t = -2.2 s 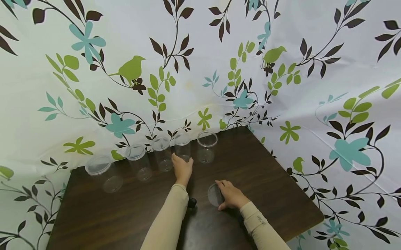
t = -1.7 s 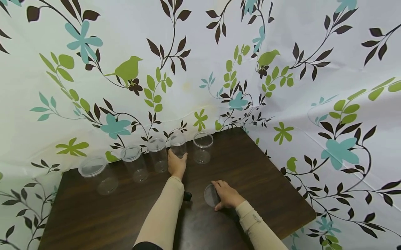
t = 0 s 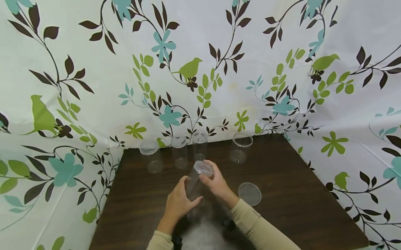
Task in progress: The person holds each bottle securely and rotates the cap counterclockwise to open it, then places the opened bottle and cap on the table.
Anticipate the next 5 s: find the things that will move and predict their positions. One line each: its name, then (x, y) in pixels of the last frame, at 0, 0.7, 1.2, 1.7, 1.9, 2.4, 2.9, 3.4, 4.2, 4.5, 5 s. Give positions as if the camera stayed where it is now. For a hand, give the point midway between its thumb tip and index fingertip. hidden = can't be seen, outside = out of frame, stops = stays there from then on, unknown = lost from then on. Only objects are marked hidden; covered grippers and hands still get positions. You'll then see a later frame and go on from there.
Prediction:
tall clear plastic bottle: (195, 185) (188, 194) (188, 193) (188, 191) (187, 202) (186, 194) (186, 192) (185, 203) (183, 194) (183, 203) (181, 198)
small clear screw cap: (203, 168) (194, 173) (195, 171) (192, 173) (191, 177) (193, 172) (191, 172) (189, 179) (188, 176) (189, 182) (185, 178)
left hand: (194, 190) (192, 201) (185, 195) (186, 196) (189, 204) (183, 197) (185, 195) (185, 203) (183, 196) (187, 205) (182, 200)
right hand: (200, 169) (187, 171) (189, 169) (187, 171) (184, 176) (188, 171) (186, 171) (183, 178) (183, 174) (182, 182) (189, 173)

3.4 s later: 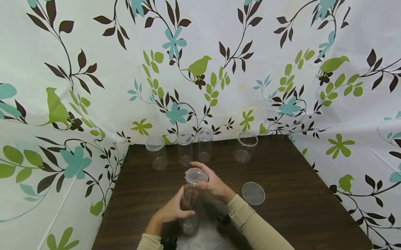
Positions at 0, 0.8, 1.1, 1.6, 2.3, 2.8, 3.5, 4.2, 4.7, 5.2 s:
tall clear plastic bottle: (191, 199) (189, 191) (190, 199) (187, 194) (186, 195) (188, 200) (187, 193) (191, 207) (183, 191) (188, 193)
small clear screw cap: (196, 176) (195, 173) (196, 179) (191, 175) (191, 176) (193, 180) (193, 175) (195, 183) (185, 171) (193, 176)
left hand: (191, 200) (189, 193) (192, 201) (188, 196) (186, 197) (189, 202) (186, 195) (192, 210) (182, 193) (187, 196)

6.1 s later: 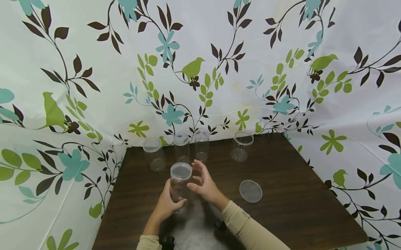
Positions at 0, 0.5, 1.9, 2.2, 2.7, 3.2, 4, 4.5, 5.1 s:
tall clear plastic bottle: (180, 190) (185, 194) (182, 193) (185, 195) (183, 193) (179, 191) (185, 196) (182, 194) (181, 194)
small clear screw cap: (181, 171) (190, 177) (186, 176) (190, 178) (186, 176) (181, 173) (190, 179) (185, 176) (183, 175)
left hand: (179, 191) (185, 197) (180, 194) (185, 197) (182, 194) (177, 193) (185, 198) (181, 196) (179, 196)

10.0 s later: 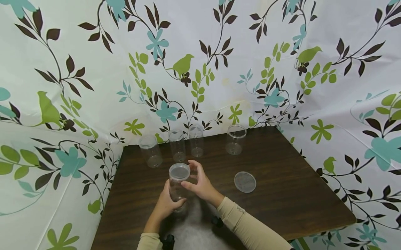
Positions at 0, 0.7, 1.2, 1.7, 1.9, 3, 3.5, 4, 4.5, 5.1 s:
tall clear plastic bottle: (179, 190) (181, 191) (181, 190) (181, 188) (180, 187) (190, 169) (203, 153) (214, 149) (216, 141) (216, 141)
small clear screw cap: (179, 172) (184, 173) (185, 170) (206, 160) (210, 161) (218, 181) stops
left hand: (178, 191) (180, 192) (180, 192) (179, 190) (179, 189) (189, 169) (201, 155) (211, 149) (214, 147) (211, 154)
right hand: (183, 174) (181, 172) (183, 171) (204, 161) (208, 160) (217, 185) stops

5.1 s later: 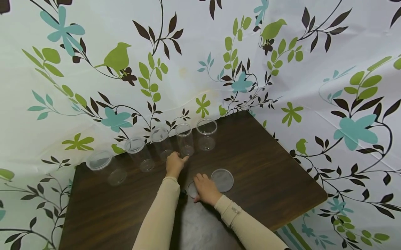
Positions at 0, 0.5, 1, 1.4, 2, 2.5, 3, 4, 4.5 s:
tall clear plastic bottle: (163, 144) (163, 144) (164, 144) (164, 145) (160, 159) (154, 180) (149, 192) (149, 202) (146, 202)
small clear screw cap: (160, 135) (160, 135) (160, 134) (160, 135) (156, 144) (152, 165) (149, 176) (147, 182) (143, 181)
left hand: (180, 157) (160, 157) (160, 150) (162, 152) (156, 166) (148, 188) (142, 197) (151, 211) (149, 208)
right hand: (192, 195) (192, 195) (192, 196) (191, 196) (185, 189) (153, 167) (142, 174) (139, 181) (142, 180)

